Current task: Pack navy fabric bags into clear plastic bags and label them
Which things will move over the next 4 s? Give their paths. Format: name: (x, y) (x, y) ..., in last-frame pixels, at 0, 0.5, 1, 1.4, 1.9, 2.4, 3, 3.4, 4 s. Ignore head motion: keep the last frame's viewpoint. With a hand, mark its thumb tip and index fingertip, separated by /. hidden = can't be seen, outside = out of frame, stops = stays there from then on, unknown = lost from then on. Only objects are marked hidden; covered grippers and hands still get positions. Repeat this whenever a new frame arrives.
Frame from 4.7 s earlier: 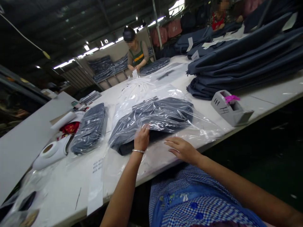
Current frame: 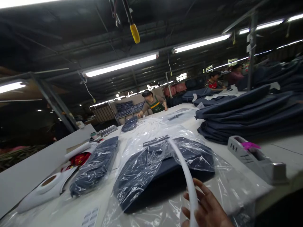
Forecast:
white foam strip: hidden hidden outside (196, 198) (159, 179) (168, 168) hidden hidden hidden

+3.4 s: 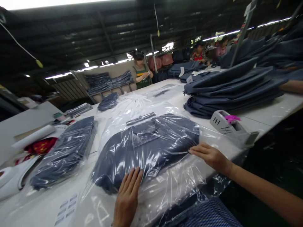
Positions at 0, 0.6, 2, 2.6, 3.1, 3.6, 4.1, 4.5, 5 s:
clear plastic bag: (151, 163) (151, 163) (151, 163) (158, 166) (151, 153) (157, 149) (160, 145) (159, 145) (157, 148)
left hand: (132, 187)/(143, 173) (143, 195)/(145, 178) (127, 188)/(126, 172) (127, 190)/(126, 173) (125, 189)/(127, 174) (120, 194)/(120, 179) (107, 184)/(110, 178) (112, 165)/(112, 170) (113, 167)/(113, 173)
right hand: (199, 152)/(188, 150) (164, 145)/(160, 134) (193, 162)/(186, 146) (200, 202)/(190, 200) (174, 152)/(171, 153) (167, 142)/(169, 145) (167, 142)/(169, 145) (165, 142)/(169, 144) (164, 142)/(169, 145)

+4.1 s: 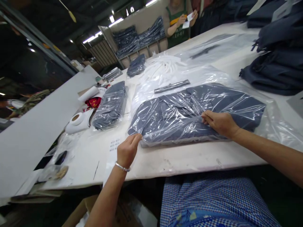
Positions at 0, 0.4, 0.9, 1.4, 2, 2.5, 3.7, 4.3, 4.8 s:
clear plastic bag: (195, 118) (192, 118) (187, 120) (188, 127) (199, 123) (197, 124) (191, 130) (195, 127) (195, 127)
left hand: (139, 139)/(142, 136) (142, 126)/(142, 130) (143, 128)/(143, 132) (145, 140)/(141, 146) (136, 169)/(134, 165) (119, 146)/(121, 146) (144, 147)/(143, 147) (143, 140)/(143, 138) (146, 140)/(146, 138)
right hand: (203, 116)/(204, 120) (199, 116)/(203, 119) (198, 116)/(203, 120) (202, 126)/(212, 130) (202, 127)/(209, 128) (203, 126)/(208, 128) (214, 130)/(214, 130) (207, 127)/(208, 128) (204, 128)/(210, 130)

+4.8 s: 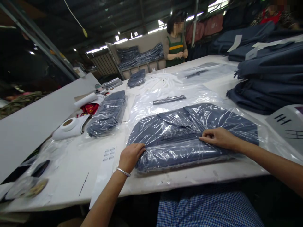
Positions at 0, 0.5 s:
left hand: (145, 149)/(145, 147) (162, 156)/(163, 150)

